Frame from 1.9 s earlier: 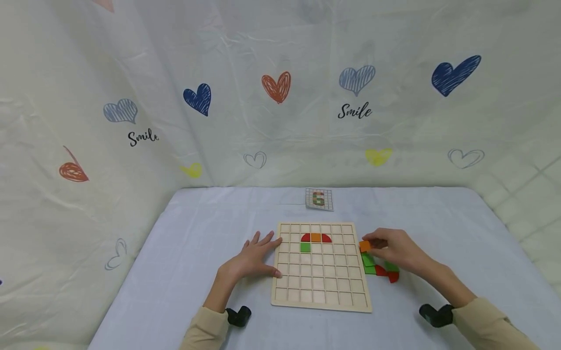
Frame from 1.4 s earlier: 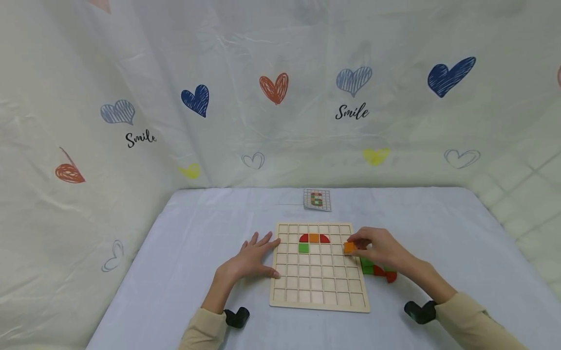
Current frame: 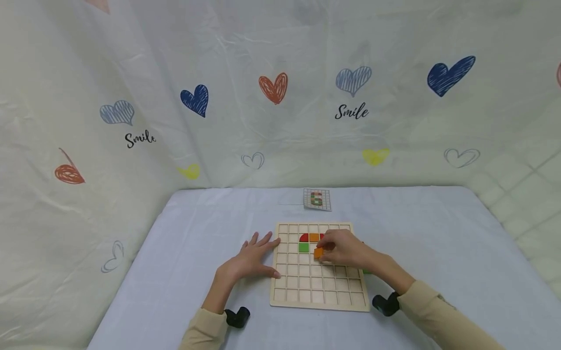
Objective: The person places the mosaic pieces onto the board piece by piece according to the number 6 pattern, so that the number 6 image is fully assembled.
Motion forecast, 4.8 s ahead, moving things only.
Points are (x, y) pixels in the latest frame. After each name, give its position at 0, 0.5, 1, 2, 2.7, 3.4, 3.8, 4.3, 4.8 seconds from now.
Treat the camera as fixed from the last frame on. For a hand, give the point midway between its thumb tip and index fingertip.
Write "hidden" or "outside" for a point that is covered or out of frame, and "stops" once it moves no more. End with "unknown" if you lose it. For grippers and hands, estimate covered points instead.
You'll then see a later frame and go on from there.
orange square tile: (318, 254) (311, 254) (305, 258) stops
right hand: (325, 256) (318, 256) (312, 259) (311, 261) (335, 251) (365, 248) (369, 254) (370, 262) (368, 258)

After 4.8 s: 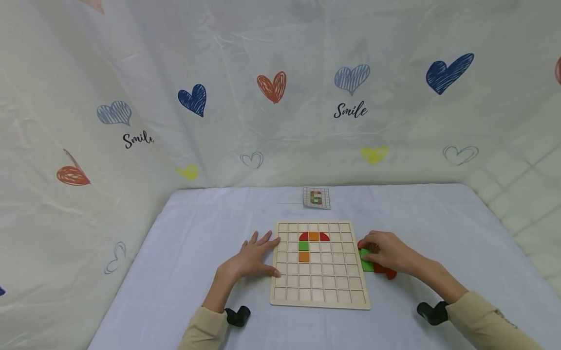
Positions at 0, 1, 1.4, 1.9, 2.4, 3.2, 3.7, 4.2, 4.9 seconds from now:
green square tile: (365, 255) (363, 247) (352, 250) (340, 253) (328, 253) (318, 255) stops
right hand: (368, 257) (369, 251) (358, 253) (346, 254) (333, 256) (324, 258) stops

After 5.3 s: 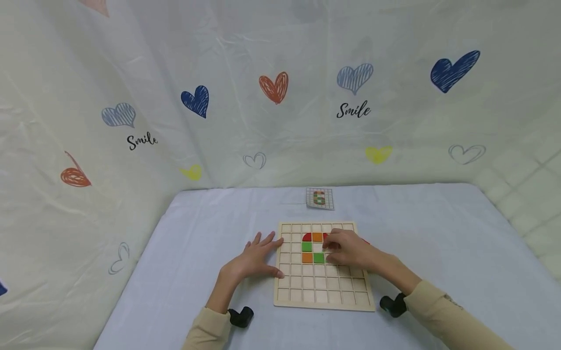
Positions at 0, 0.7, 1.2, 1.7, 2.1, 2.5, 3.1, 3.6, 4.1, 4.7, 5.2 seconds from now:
red quarter-circle tile: (365, 244) (365, 244) (365, 244) (365, 244) (365, 242) (365, 240) (366, 240) (366, 237) (364, 239) (354, 249) (342, 253)
right hand: (333, 255) (371, 251) (376, 259) (373, 249) (371, 246) (372, 243) (374, 243) (371, 238) (367, 244) (357, 248) (346, 256)

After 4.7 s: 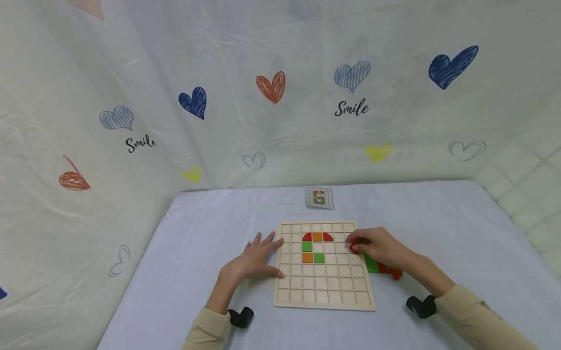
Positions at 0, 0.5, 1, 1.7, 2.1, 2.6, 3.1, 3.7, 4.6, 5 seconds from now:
red quarter-circle tile: (354, 248) (342, 253) (332, 255) (329, 258) stops
green square tile: (369, 259) (369, 259) (369, 259) (369, 259) (369, 259) (369, 259) (368, 256) (368, 254) (363, 256) (356, 258)
right hand: (357, 248) (346, 255) (337, 258) (339, 259) (351, 256) (374, 256) (374, 259) (372, 256) (370, 259) (363, 261)

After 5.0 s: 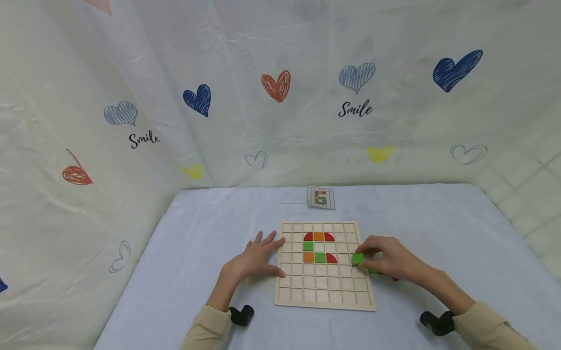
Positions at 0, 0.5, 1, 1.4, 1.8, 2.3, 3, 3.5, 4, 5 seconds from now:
green square tile: (358, 259) (348, 263) (338, 267) (334, 268) stops
right hand: (365, 262) (355, 267) (345, 271) (340, 272) (340, 271) (345, 271) (371, 267) (387, 270) (389, 270) (383, 269)

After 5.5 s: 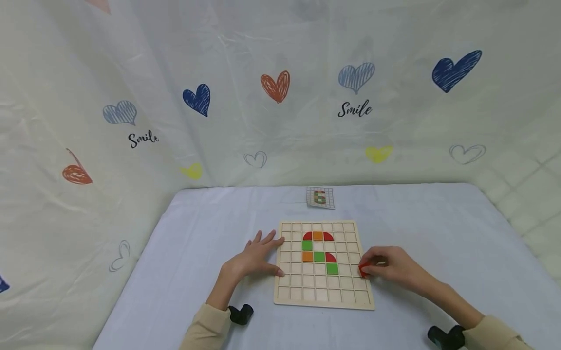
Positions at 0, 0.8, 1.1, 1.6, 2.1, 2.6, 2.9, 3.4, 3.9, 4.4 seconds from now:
red quarter-circle tile: (364, 270) (340, 277) (338, 278) (333, 280) stops
right hand: (368, 270) (347, 276) (344, 280) (341, 282) (344, 280) (368, 269) (376, 268) (376, 269) (375, 264) (372, 261)

